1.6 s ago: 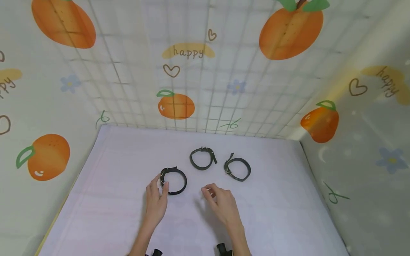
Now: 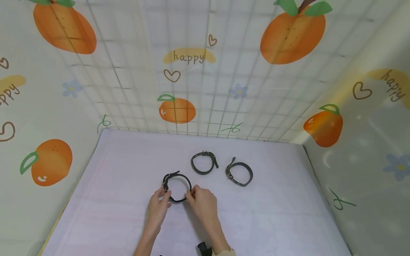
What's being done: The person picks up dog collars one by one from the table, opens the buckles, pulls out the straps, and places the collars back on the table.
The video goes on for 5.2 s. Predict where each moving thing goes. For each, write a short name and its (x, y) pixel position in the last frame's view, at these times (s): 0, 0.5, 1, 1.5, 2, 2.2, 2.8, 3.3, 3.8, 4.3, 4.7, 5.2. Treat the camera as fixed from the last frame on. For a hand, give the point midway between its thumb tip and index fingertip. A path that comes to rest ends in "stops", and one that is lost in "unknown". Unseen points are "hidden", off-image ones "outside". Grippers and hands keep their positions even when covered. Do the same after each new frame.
black dog collar: (177, 187) (180, 194) (185, 197) (189, 198) (194, 204) (196, 207) (198, 207) (200, 207) stops
left hand: (181, 185) (183, 185) (187, 186) (194, 188) (203, 195) (205, 196) (208, 199) (208, 199) (206, 198) (210, 204) (210, 205) (206, 201)
right hand: (204, 191) (208, 196) (211, 200) (218, 193) (208, 196) (208, 197) (209, 199) (210, 201) (212, 201) (212, 205) stops

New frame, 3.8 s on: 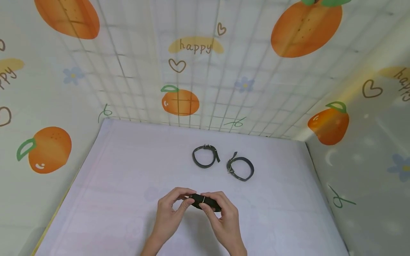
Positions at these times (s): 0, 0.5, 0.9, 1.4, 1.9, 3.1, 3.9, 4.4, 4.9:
left hand: (209, 193) (213, 199) (213, 199) (208, 196) (205, 192) (216, 203) (220, 207) (220, 206) (214, 202)
right hand: (214, 196) (214, 200) (214, 200) (215, 200) (216, 200) (222, 200) (221, 205) (221, 205) (216, 203)

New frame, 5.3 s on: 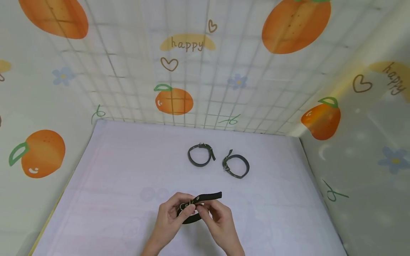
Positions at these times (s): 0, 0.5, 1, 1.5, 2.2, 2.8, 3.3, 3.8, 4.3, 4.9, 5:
black dog collar: (194, 208) (194, 211) (198, 210) (198, 212) (203, 211) (204, 212) (201, 215) (202, 215) (200, 218) (199, 225) (199, 226)
left hand: (209, 199) (211, 203) (214, 207) (216, 207) (209, 203) (207, 207) (210, 209) (209, 211) (210, 210) (200, 209) (198, 207)
right hand: (210, 201) (212, 204) (215, 202) (214, 204) (219, 205) (226, 203) (223, 206) (227, 206) (226, 206) (240, 202) (241, 201)

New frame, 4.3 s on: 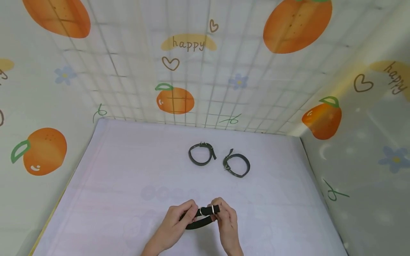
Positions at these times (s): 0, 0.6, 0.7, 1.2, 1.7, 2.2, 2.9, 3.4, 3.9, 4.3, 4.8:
black dog collar: (201, 216) (200, 224) (200, 225) (198, 223) (197, 179) (199, 157) (205, 141) (208, 137) stops
left hand: (210, 209) (201, 207) (199, 206) (188, 184) (168, 166) (171, 147) (181, 134) (184, 130) (185, 132) (183, 131) (182, 130)
right hand: (226, 205) (241, 201) (241, 200) (244, 185) (261, 171) (257, 155) (258, 142) (260, 137) stops

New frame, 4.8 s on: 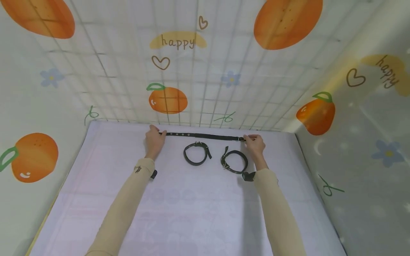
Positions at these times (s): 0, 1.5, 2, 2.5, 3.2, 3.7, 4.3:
dark green dog collar: (196, 154) (197, 153) (197, 156) (197, 167) (196, 192) (200, 198) (200, 202)
left hand: (176, 130) (204, 145) (204, 145) (203, 156) (206, 181) (210, 188) (211, 195)
right hand: (258, 135) (218, 146) (218, 146) (216, 157) (215, 184) (216, 188) (213, 197)

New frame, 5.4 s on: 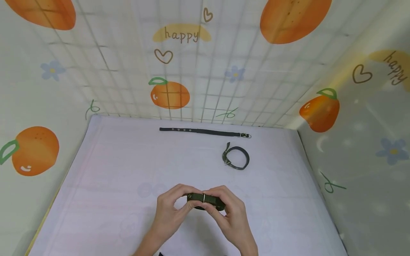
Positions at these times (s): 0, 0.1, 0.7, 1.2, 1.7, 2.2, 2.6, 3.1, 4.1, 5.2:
dark green dog collar: (205, 201) (205, 201) (205, 202) (204, 198) (204, 202) (203, 205) (199, 206) (201, 210) (200, 207) (208, 203)
left hand: (214, 195) (214, 194) (211, 189) (215, 192) (221, 200) (221, 197) (216, 195) (217, 198) (217, 197) (205, 201)
right hand: (216, 195) (216, 195) (220, 195) (221, 190) (222, 198) (224, 195) (219, 200) (218, 202) (217, 199) (234, 194)

